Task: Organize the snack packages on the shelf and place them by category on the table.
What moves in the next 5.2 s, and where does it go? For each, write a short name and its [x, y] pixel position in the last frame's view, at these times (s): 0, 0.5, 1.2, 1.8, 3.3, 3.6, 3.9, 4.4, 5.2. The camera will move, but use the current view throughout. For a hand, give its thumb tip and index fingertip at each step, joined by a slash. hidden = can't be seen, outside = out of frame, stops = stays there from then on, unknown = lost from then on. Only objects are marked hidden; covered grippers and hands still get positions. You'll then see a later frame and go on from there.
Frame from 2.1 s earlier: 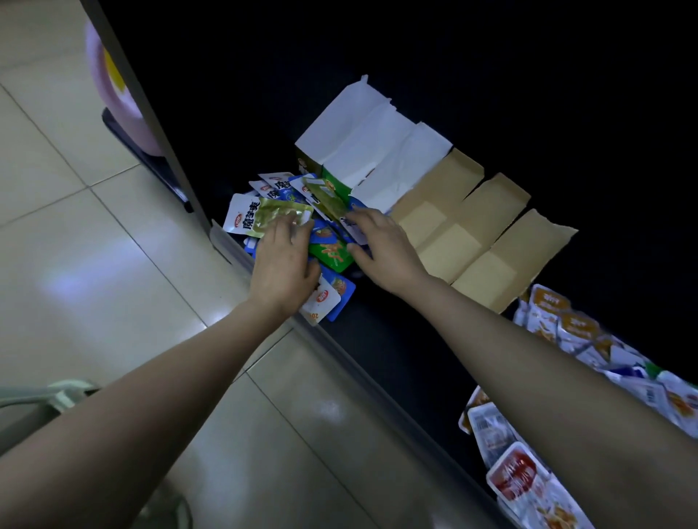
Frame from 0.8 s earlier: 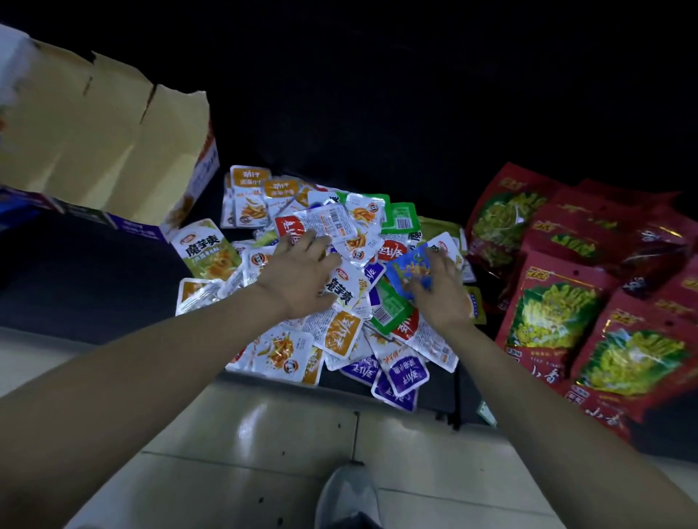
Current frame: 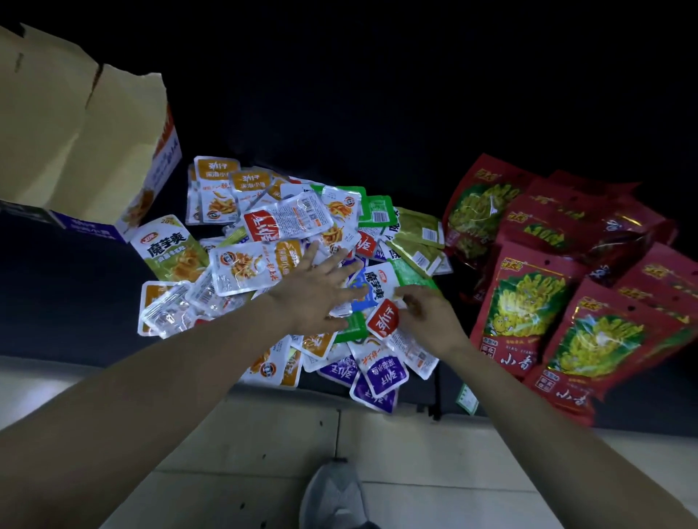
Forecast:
gold and white konjac snack packet: [439, 307] [432, 316] [363, 246] [334, 245] [32, 289] outside outside outside outside
small bunch of gold konjac packets: [417, 235] [417, 235] [417, 235] [400, 239] outside outside outside outside hidden
left hand: [352, 319]/[369, 282] [343, 306]/[356, 282] [354, 241]/[339, 246] [322, 239]/[313, 241] outside outside outside outside outside
right hand: [402, 309]/[397, 287] [435, 299]/[433, 296] [392, 263]/[389, 260] [402, 254]/[416, 244] [55, 286]/[75, 261] [38, 283]/[51, 254] outside outside outside

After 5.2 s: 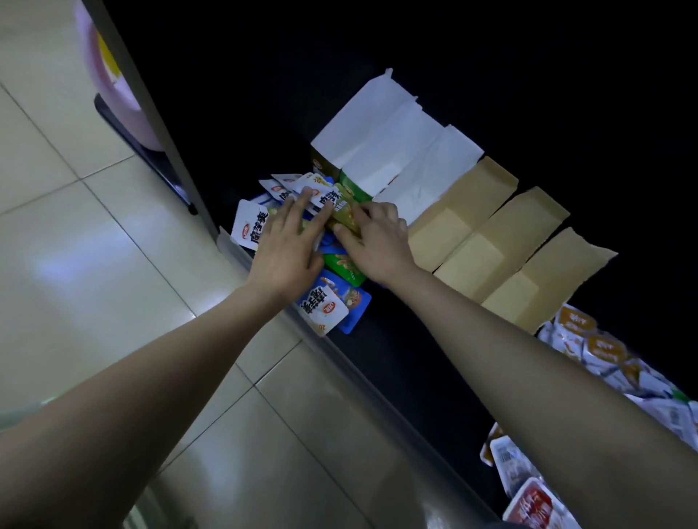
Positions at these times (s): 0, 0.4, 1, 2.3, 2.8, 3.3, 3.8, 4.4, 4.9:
gold and white konjac snack packet: [333, 204] [361, 213] [419, 252] hidden hidden hidden hidden hidden hidden
green and white konjac snack packet: outside outside outside outside [678, 487] [669, 482] outside [669, 453] [634, 426]
red and white snack packet: hidden hidden [656, 431] [556, 368] stops
left hand: [316, 251]/[325, 202] [350, 254]/[349, 227] [639, 460]/[649, 437] outside [681, 482]/[657, 464] [686, 481]/[656, 430] outside outside/[653, 442] [662, 428]/[606, 396]
right hand: [339, 221]/[353, 200] [404, 246]/[398, 224] [693, 476]/[690, 442] outside outside outside outside outside outside

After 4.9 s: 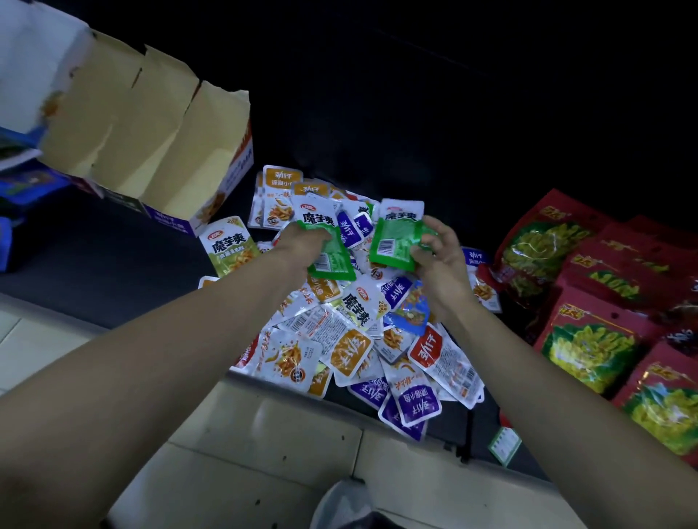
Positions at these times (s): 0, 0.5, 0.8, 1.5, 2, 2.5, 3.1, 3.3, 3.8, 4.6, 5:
green and white konjac snack packet: [323, 240] [319, 245] [310, 245] [307, 244] [325, 245] [319, 252] [338, 257] [338, 258] [347, 268] stops
green and white konjac snack packet: hidden hidden [360, 229] [383, 194] [339, 235] [331, 239] [353, 245] [355, 247] [347, 241] stops
green and white konjac snack packet: hidden [410, 230] [410, 230] [410, 230] [410, 230] [393, 247] [420, 231] [461, 226] [383, 265] [375, 269] [377, 269]
pair of green konjac snack packets: hidden [448, 269] [448, 269] [448, 269] [448, 269] [448, 269] [448, 269] [448, 269] [448, 269] [443, 295] [458, 291]
left hand: [332, 229]/[310, 228] [329, 236]/[308, 228] [317, 232]/[293, 226] [313, 232]/[295, 228] [340, 220]/[316, 222] [340, 235]/[302, 222] [362, 243]/[322, 219] [356, 249]/[331, 226] [380, 254]/[334, 232] [375, 261]/[330, 231] [376, 260]/[332, 231]
right hand: [409, 253]/[416, 222] [372, 245]/[389, 225] [375, 230]/[370, 220] [427, 214]/[430, 208] [365, 255]/[363, 240] [391, 261]/[400, 229] [427, 221]/[419, 230] [477, 215]/[471, 235] [383, 257]/[392, 253] [422, 284]/[452, 282] [468, 274]/[465, 274]

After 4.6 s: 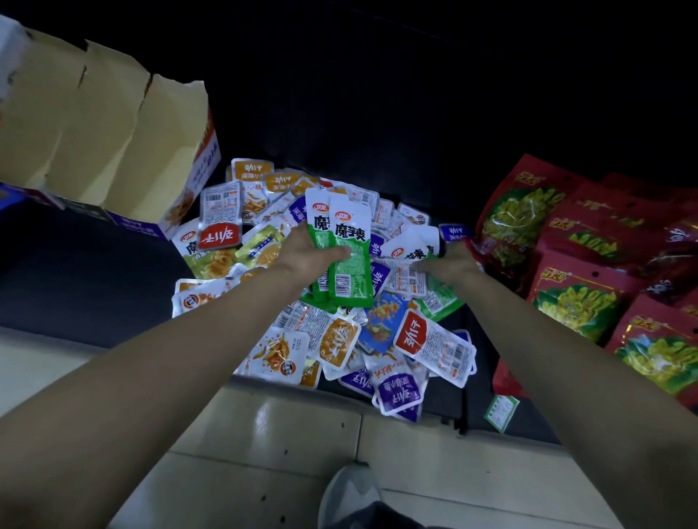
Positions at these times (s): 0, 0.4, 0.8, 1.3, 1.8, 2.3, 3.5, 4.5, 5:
green and white konjac snack packet: [321, 256] [321, 253] [321, 248] [209, 215] [52, 272] [33, 272] hidden [8, 259] [8, 259]
green and white konjac snack packet: [321, 229] [321, 228] [319, 223] [211, 200] hidden hidden hidden hidden hidden
green and white konjac snack packet: [351, 252] [352, 251] [352, 244] [201, 203] hidden hidden hidden hidden hidden
pair of green konjac snack packets: [428, 273] [442, 267] [445, 226] [258, 195] [34, 251] [12, 263] hidden [5, 254] [5, 254]
left hand: [354, 245]/[306, 220] [354, 244]/[308, 219] [353, 233]/[309, 212] [229, 202]/[237, 188] outside outside [216, 186]/[223, 182] [249, 278]/[257, 227] [215, 301]/[235, 241]
right hand: [405, 264]/[436, 259] [450, 249]/[447, 250] [460, 211]/[455, 214] [255, 201]/[260, 169] [56, 263]/[40, 249] [10, 275]/[29, 251] [278, 208]/[265, 207] [327, 229]/[348, 207] [307, 239]/[341, 198]

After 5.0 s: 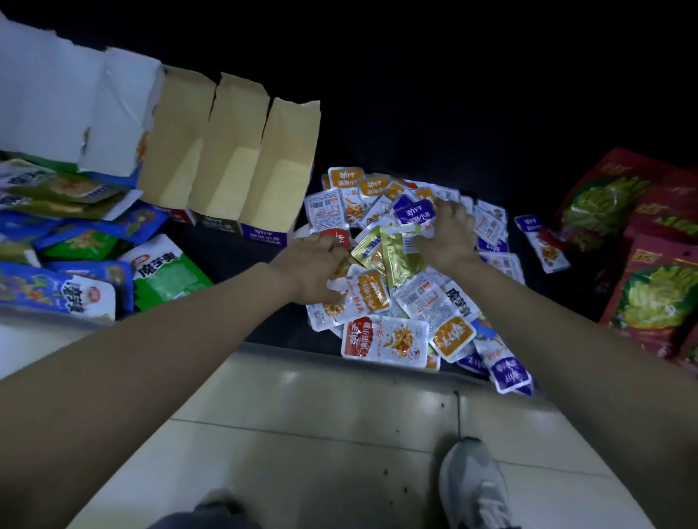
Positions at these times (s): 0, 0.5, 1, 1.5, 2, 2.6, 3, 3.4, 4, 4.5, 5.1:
gold and white konjac snack packet: [370, 250] [370, 250] [370, 250] [370, 250] [370, 250] [386, 229] [374, 211] [387, 245] [382, 261] [401, 291] [392, 275]
gold and white konjac snack packet: [400, 255] [400, 250] [404, 255] [395, 253] [398, 241] [438, 236] [471, 235] [462, 263] [396, 252] [407, 287] [392, 263]
left hand: [347, 298]/[351, 244] [341, 302]/[345, 269] [338, 271]/[333, 257] [340, 266]/[354, 240] [350, 262]/[356, 241] [354, 206]/[353, 208] [333, 181]/[331, 178] [369, 224]/[375, 224] [388, 212]/[390, 224] [358, 253]/[367, 253] [307, 248]/[314, 231]
right hand: [414, 238]/[440, 198] [403, 272]/[419, 234] [399, 297]/[423, 254] [383, 280]/[406, 226] [390, 271]/[422, 225] [446, 235]/[461, 225] [493, 237]/[499, 234] [483, 261]/[484, 259] [416, 243]/[420, 241] [432, 285]/[436, 281] [411, 261]/[415, 264]

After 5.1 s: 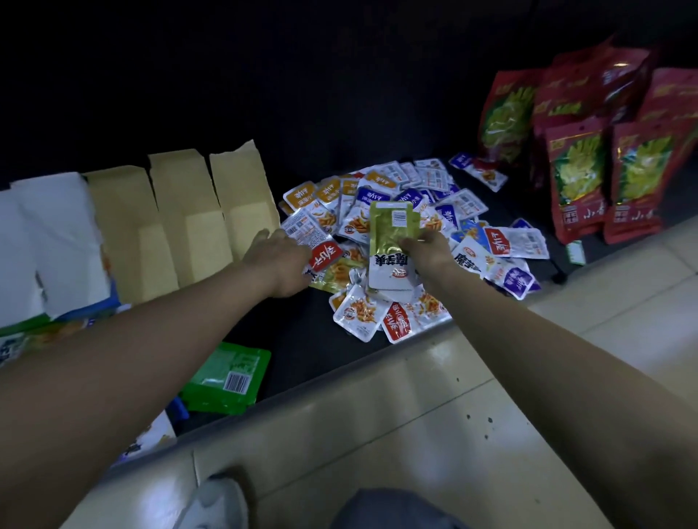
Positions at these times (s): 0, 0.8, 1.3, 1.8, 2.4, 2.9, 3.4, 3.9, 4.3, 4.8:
gold and white konjac snack packet: [390, 256] [222, 276] [137, 344] outside outside hidden hidden hidden hidden hidden
gold and white konjac snack packet: [393, 245] [225, 260] [132, 338] outside outside hidden hidden hidden hidden hidden
gold and white konjac snack packet: [336, 270] [336, 270] [336, 270] [336, 270] [336, 270] [336, 270] [336, 270] [347, 284] [351, 272] [276, 260]
left hand: [314, 271]/[308, 254] [135, 214]/[151, 221] [87, 340]/[96, 319] outside outside [201, 248]/[213, 235] [322, 318]/[334, 279] [334, 301]/[333, 269] [345, 302]/[327, 263] [221, 239]/[227, 231]
right hand: [403, 236]/[406, 237] [229, 266]/[226, 255] [162, 330]/[157, 309] [25, 324]/outside [31, 369]/[5, 326] [248, 241]/[234, 229] [362, 295]/[355, 272] [367, 300]/[371, 270] [374, 282]/[389, 253] [296, 246]/[303, 239]

